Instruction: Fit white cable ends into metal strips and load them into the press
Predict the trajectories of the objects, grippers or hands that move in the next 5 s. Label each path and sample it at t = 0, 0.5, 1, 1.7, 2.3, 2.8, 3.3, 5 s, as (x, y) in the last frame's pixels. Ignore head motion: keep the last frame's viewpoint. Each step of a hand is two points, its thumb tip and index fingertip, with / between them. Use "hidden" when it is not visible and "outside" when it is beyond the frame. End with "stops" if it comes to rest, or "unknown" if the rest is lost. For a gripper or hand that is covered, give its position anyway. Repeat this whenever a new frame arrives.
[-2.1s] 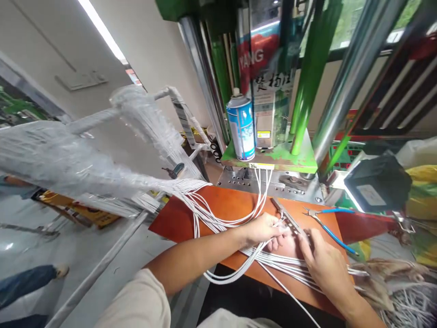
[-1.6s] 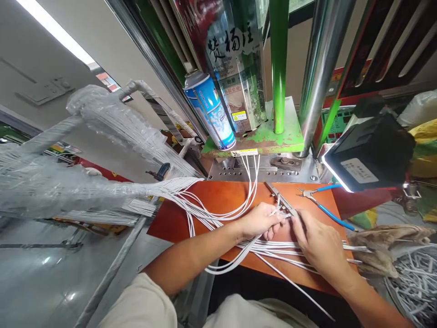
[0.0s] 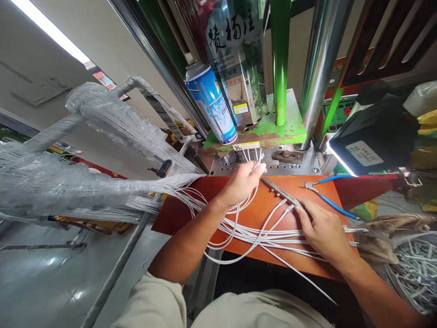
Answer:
bunch of white cables: (250, 195) (250, 195) (250, 195) (250, 195) (250, 195) (250, 195) (250, 195) (256, 218)
bunch of white cables: (254, 239) (254, 232) (254, 234) (255, 235) (260, 233) (261, 236) (255, 253) (260, 250)
left hand: (269, 173)/(269, 184) (275, 190)/(270, 196) (276, 191)/(271, 197) (276, 194)/(274, 200) (267, 186)/(263, 194) (270, 189)/(269, 197) (286, 211)/(279, 211) (268, 227)/(263, 217)
right hand: (298, 208)/(295, 204) (298, 207)/(295, 204) (298, 207)/(296, 206) (296, 210)/(293, 206) (299, 208)/(296, 203) (294, 212)/(292, 205) (292, 209)/(290, 206) (297, 190)/(302, 191)

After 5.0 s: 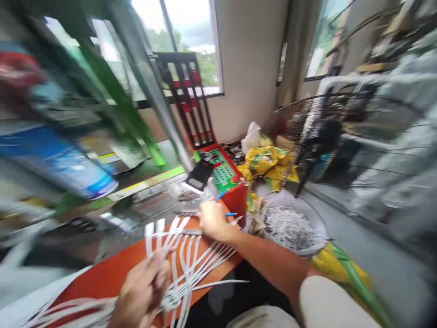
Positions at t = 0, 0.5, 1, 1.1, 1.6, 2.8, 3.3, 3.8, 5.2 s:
metal strip with pegs: (186, 231) (186, 231) (186, 231) (186, 231) (177, 230) hidden hidden hidden hidden
bunch of white cables: (158, 257) (174, 261) (90, 244) hidden hidden hidden hidden hidden hidden
bunch of white cables: (186, 278) (186, 278) (186, 278) (175, 282) (173, 309) (154, 243) (156, 237) (162, 240) (165, 236)
left hand: (167, 255)/(172, 255) (179, 254)/(186, 267) (111, 253)/(105, 247) (180, 268)/(185, 254) (194, 244)/(193, 247) (161, 203)/(159, 212) (147, 206)/(148, 197) (154, 207)/(152, 197) (145, 212)/(142, 199)
right hand: (198, 217)/(202, 216) (185, 224)/(183, 231) (263, 207)/(265, 204) (233, 221)/(229, 216) (199, 236)/(196, 239) unknown

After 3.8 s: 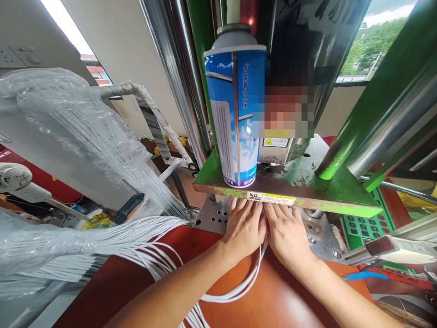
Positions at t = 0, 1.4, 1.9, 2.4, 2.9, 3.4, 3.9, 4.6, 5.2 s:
metal strip with pegs: (309, 283) (309, 283) (309, 283) (309, 283) (309, 283) (309, 283) (309, 283) (309, 283) (311, 295)
left hand: (263, 216)/(266, 201) (257, 221)/(259, 200) outside/(171, 314) outside/(165, 313) outside outside outside outside outside
right hand: (271, 216)/(264, 204) (282, 235)/(277, 209) unknown

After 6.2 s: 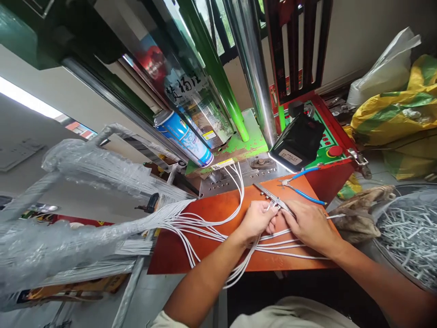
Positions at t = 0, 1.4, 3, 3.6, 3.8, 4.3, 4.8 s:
metal strip with pegs: (272, 197) (269, 196) (268, 197) (266, 197) (264, 196) (260, 198) (252, 199)
bunch of white cables: (249, 255) (240, 247) (245, 250) (245, 249) (246, 247) (247, 245) (251, 243)
left hand: (278, 205)/(272, 214) (254, 192)/(254, 202) (265, 200)/(263, 209) (262, 199)/(252, 208) (260, 198)/(253, 208) (262, 199)/(259, 207) (231, 169)/(234, 176)
right hand: (284, 209)/(284, 212) (283, 208)/(283, 210) (282, 210)/(283, 212) (281, 210)/(280, 210) (280, 212)/(279, 211) (280, 217)/(276, 211) (277, 211)/(275, 206)

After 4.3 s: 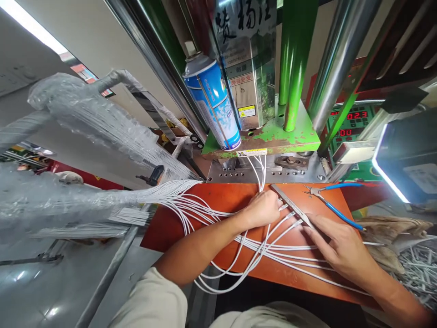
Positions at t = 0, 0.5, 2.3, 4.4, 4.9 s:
metal strip with pegs: hidden hidden (264, 150) (284, 193) (284, 193)
metal strip with pegs: (291, 205) (280, 202) (292, 223) (283, 202) hidden
bunch of white cables: (261, 179) (257, 193) (255, 201) hidden hidden
bunch of white cables: (259, 251) (267, 252) (267, 252) (271, 231) (245, 200)
left hand: (285, 204)/(279, 212) (259, 161)/(257, 169) (259, 165)/(265, 176) (283, 266)/(277, 249) (265, 167)/(258, 173)
right hand: (306, 231)/(301, 222) (304, 223)/(299, 216) (275, 145)/(277, 146) (306, 213)/(300, 210) unknown

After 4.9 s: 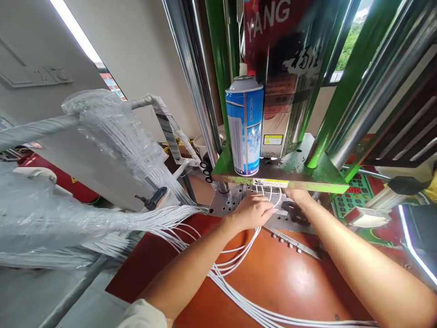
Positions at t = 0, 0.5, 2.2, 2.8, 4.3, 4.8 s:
bunch of white cables: (249, 244) (257, 240) (257, 245) stops
bunch of white cables: (280, 319) (280, 319) (280, 319) outside outside (308, 295)
left hand: (276, 211)/(267, 216) (264, 200)/(268, 193) (177, 304)/(197, 279) outside unknown

